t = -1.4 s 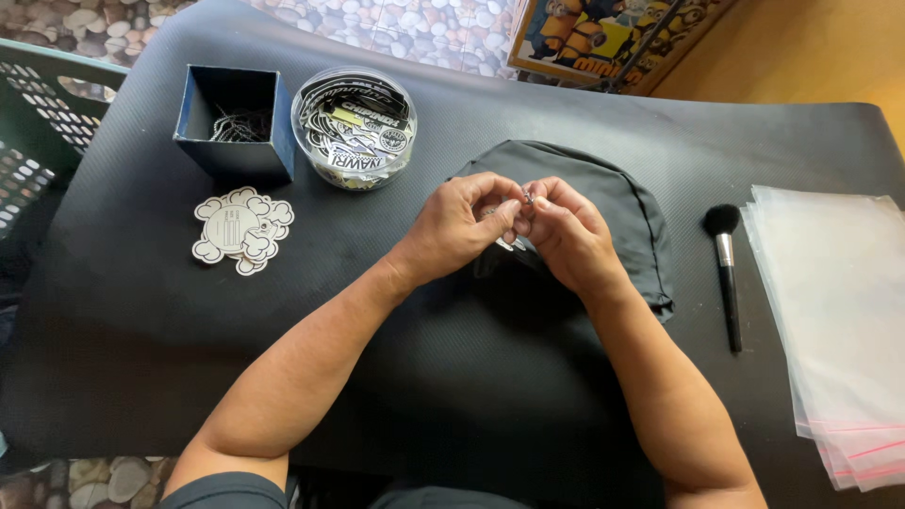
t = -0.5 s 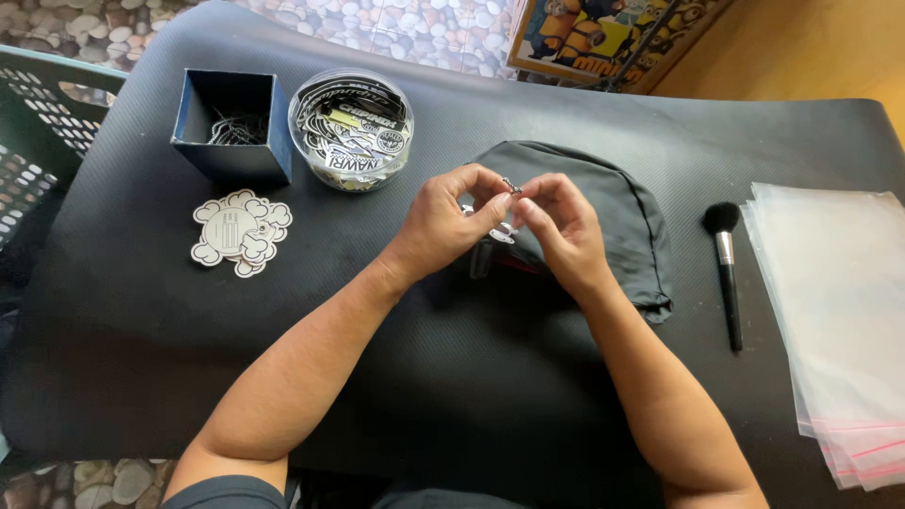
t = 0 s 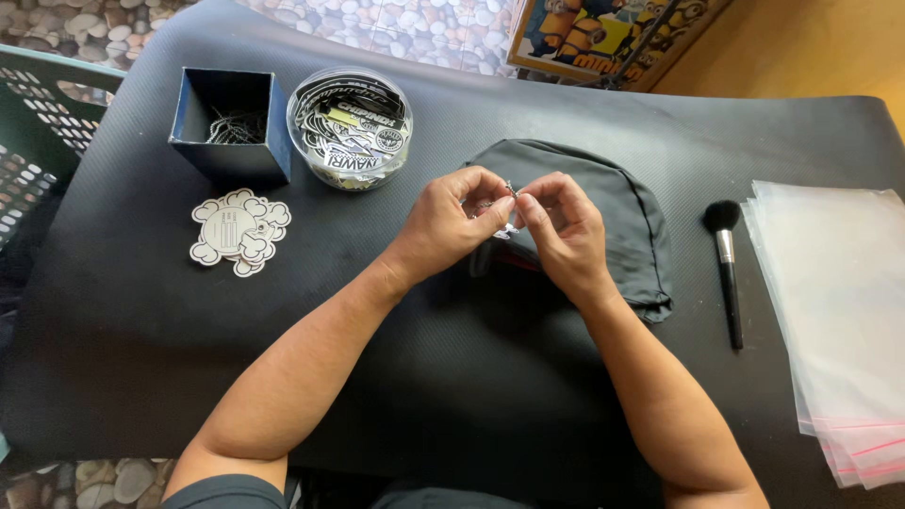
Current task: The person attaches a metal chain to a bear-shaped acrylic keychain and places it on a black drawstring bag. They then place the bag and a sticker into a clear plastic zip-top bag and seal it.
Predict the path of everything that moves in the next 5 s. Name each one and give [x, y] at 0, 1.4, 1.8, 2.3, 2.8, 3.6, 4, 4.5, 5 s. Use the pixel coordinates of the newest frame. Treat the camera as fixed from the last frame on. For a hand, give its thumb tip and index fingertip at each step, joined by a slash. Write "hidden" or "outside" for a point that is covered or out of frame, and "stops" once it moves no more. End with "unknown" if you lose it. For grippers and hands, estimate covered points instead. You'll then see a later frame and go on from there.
black fabric pouch: [587, 226] [587, 226] [587, 226] [587, 226] [587, 226] [538, 225] [546, 221] [545, 227] [565, 246]
skull-and-bones tag with chain: [502, 226] [493, 223] [484, 240] [496, 209] [490, 224] stops
left hand: [514, 204]/[511, 199] [510, 197]/[510, 193] [503, 216]/[504, 208] [482, 184]/[481, 175] [477, 196]/[468, 189] [475, 204]/[468, 186] [478, 206]/[469, 184] [473, 200]/[464, 168] [487, 217]/[481, 185]
right hand: [523, 197]/[521, 196] [515, 201]/[516, 188] [495, 231]/[504, 220] [526, 191]/[526, 173] [519, 195]/[534, 192] [508, 206]/[520, 196] [523, 196]/[526, 192] [525, 194]/[537, 185] [569, 204]/[594, 184]

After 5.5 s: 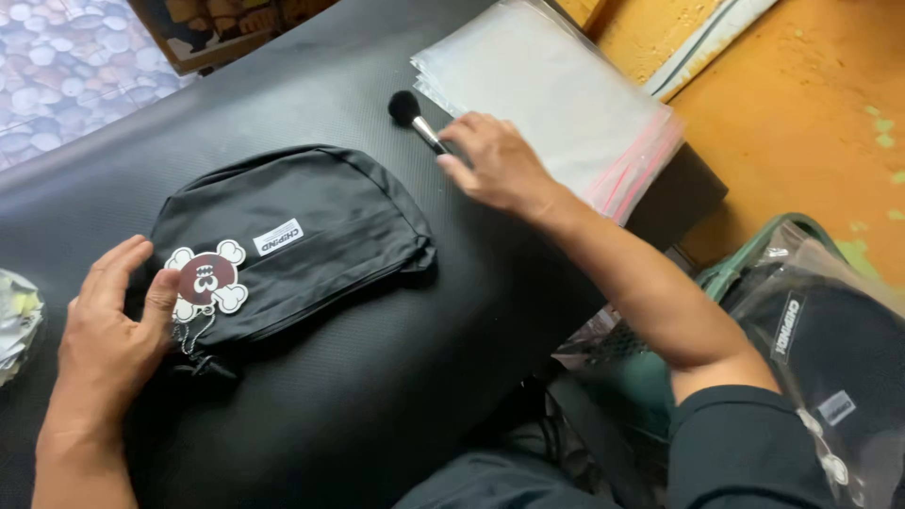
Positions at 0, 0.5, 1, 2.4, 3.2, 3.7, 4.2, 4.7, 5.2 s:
black fabric pouch: [290, 247] [303, 242] [309, 245] [373, 364] [367, 335] [389, 330] [413, 310] [402, 331] [389, 330]
skull-and-bones tag with chain: [205, 280] [205, 280] [205, 280] [205, 280] [286, 269] [321, 296] [351, 257] [345, 266] [348, 252]
clear zip-top bag: hidden [550, 104] [554, 105] [231, 189] [228, 167] [227, 164] [224, 180] [211, 182] [214, 181]
left hand: [172, 277]/[152, 248] [199, 257]/[186, 237] [342, 309]/[324, 254] [262, 301]/[255, 291] [201, 221]/[187, 220] [210, 232]/[197, 228] [225, 272]/[211, 272] [232, 254]/[214, 268] [246, 274]/[227, 272]
right hand: [438, 162]/[439, 138] [611, 191]/[598, 181] [644, 112]/[639, 117] [285, 298]/[269, 298] [384, 268]/[391, 241] [437, 288]/[436, 261] [464, 263]/[463, 249] [453, 288]/[448, 277] [451, 289]/[426, 295]

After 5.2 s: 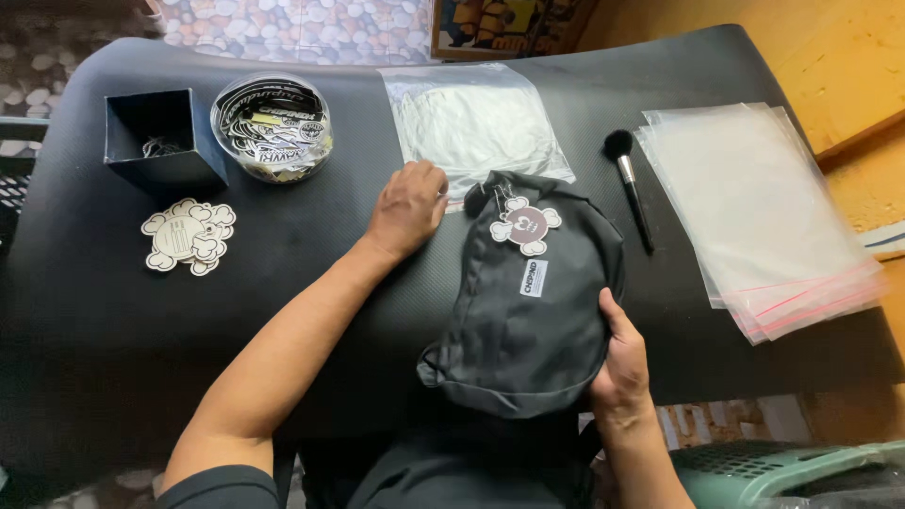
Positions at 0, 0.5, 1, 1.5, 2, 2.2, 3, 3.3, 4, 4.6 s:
black fabric pouch: [526, 297] [509, 300] [493, 268] [501, 245] [500, 242] [500, 251] [507, 231] [500, 186] [496, 162] [501, 157]
skull-and-bones tag with chain: [525, 225] [508, 228] [497, 194] [490, 174] [489, 174] [496, 186] [506, 173] [492, 133] [487, 112] [481, 98]
clear zip-top bag: [474, 127] [474, 125] [478, 122] [479, 126] [483, 131] [496, 136] [499, 153] [497, 148] stops
left hand: [447, 201]/[440, 192] [454, 182]/[438, 185] [455, 187]/[452, 183] [456, 192]/[459, 192] [451, 200]/[447, 199] [450, 211]/[450, 214] [443, 241]/[443, 237] [447, 238]/[447, 234] [450, 228]/[450, 218] [455, 228]/[454, 217]
right hand: [601, 289]/[577, 283] [581, 298]/[565, 290] [567, 262]/[560, 255] [563, 226]/[582, 208] [552, 194]/[565, 176] [561, 206]/[582, 196] [529, 313]/[511, 300] [545, 259]/[537, 243] [531, 231]/[531, 216] [508, 215]/[505, 212]

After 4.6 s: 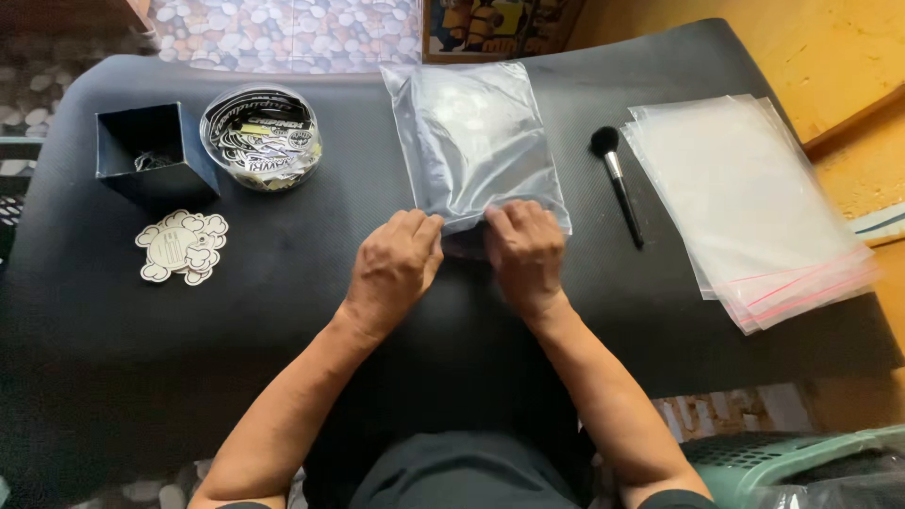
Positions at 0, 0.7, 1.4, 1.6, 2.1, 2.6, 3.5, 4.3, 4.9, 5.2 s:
skull-and-bones tag with chain: [455, 106] [452, 103] [460, 108] [460, 108] [460, 108] [463, 117] [453, 127] stops
clear zip-top bag: [474, 153] [468, 158] [474, 160] [473, 160] [477, 174] [472, 176] [457, 183] [442, 181] [434, 181] [430, 178]
left hand: [438, 233]/[437, 223] [447, 246]/[456, 225] [441, 238]/[450, 224] [431, 239]/[439, 229] [428, 287]/[430, 251] [402, 269]/[398, 245] [423, 299]/[403, 252] [413, 295]/[403, 287] stops
right hand: [492, 218]/[489, 216] [514, 237]/[505, 202] [545, 232]/[554, 203] [557, 239]/[556, 213] [566, 276]/[576, 228] [575, 260]/[577, 240] [534, 220]/[542, 202] [259, 170]/[256, 151] [260, 132]/[264, 146] [248, 132]/[259, 139]

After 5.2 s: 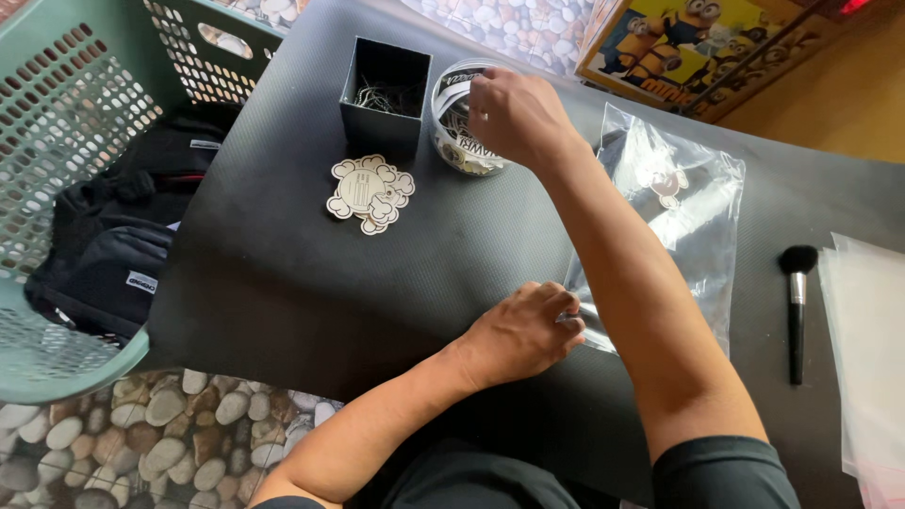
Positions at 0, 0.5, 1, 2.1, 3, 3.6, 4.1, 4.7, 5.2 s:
black fabric pouch: [672, 240] [672, 240] [672, 240] [672, 240] [672, 240] [672, 240] [672, 240] [663, 280] [663, 296]
skull-and-bones tag with chain: [667, 181] [667, 181] [667, 181] [667, 181] [667, 181] [667, 181] [667, 181] [637, 202] [604, 232]
clear zip-top bag: [662, 238] [662, 237] [661, 237] [676, 248] [718, 266] [698, 259] [666, 253] [668, 285] [680, 308]
rectangular logo sticker: hidden hidden [473, 111] [556, 134] [655, 360] hidden hidden hidden [723, 346]
left hand: [578, 334]/[568, 326] [579, 335]/[569, 325] [578, 334]/[570, 325] [584, 345]/[592, 324] [669, 298]/[660, 293] [621, 332]/[637, 312] [592, 350]/[593, 301] [620, 405]/[636, 376] [636, 272]/[614, 230]
right hand: [483, 106]/[485, 116] [505, 100]/[494, 106] [496, 123]/[479, 108] [558, 135]/[570, 138] [655, 378]/[648, 371] [704, 371]/[710, 361] [751, 394]/[753, 362] [767, 373]/[770, 361] [822, 340]/[836, 329]

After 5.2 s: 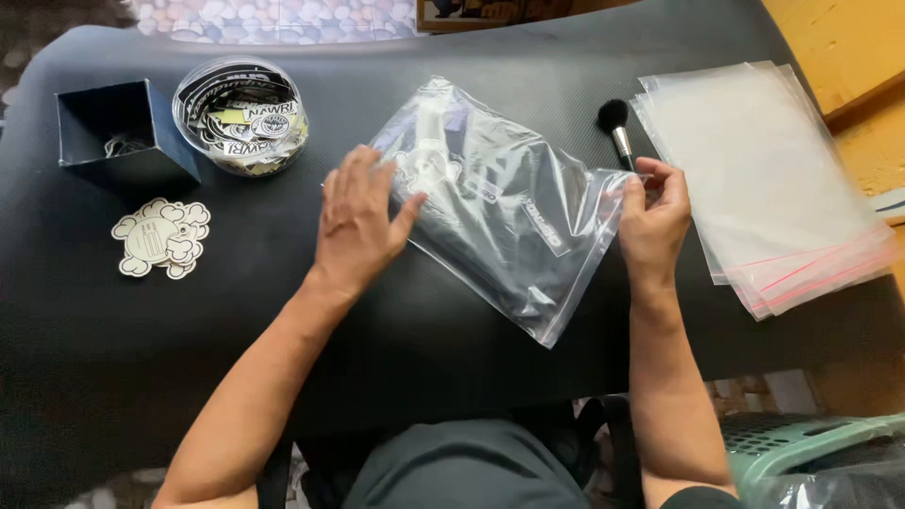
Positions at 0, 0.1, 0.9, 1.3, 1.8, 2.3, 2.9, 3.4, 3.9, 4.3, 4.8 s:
black fabric pouch: [488, 205] [486, 195] [462, 256] [455, 260] [450, 253] [458, 253] [448, 263] [451, 259] stops
skull-and-bones tag with chain: [427, 170] [427, 155] [461, 311] [453, 323] [463, 318] [479, 319] [470, 336] [478, 324] stops
clear zip-top bag: [495, 209] [496, 199] [462, 256] [452, 259] [450, 257] [453, 251] [444, 252] [447, 250] stops
rectangular logo sticker: [544, 226] [547, 213] [497, 182] [468, 185] [456, 182] [447, 177] [446, 188] [442, 176] stops
left hand: [426, 196]/[391, 167] [405, 175]/[369, 150] [484, 406]/[445, 378] [389, 156]/[367, 141] [449, 124]/[433, 127] [419, 111]/[393, 121] [406, 117]/[379, 124] [397, 118]/[366, 121] [384, 113]/[374, 120] [379, 114]/[366, 128] [375, 114]/[366, 118]
right hand: [635, 179]/[641, 164] [630, 158]/[631, 144] [460, 83]/[449, 79] [543, 117]/[557, 115] [503, 129]/[509, 124] [497, 118]/[495, 109] [496, 133]/[493, 118] [502, 100]/[508, 95] [521, 114]/[517, 104] [521, 118]/[521, 103] [522, 122]/[522, 101]

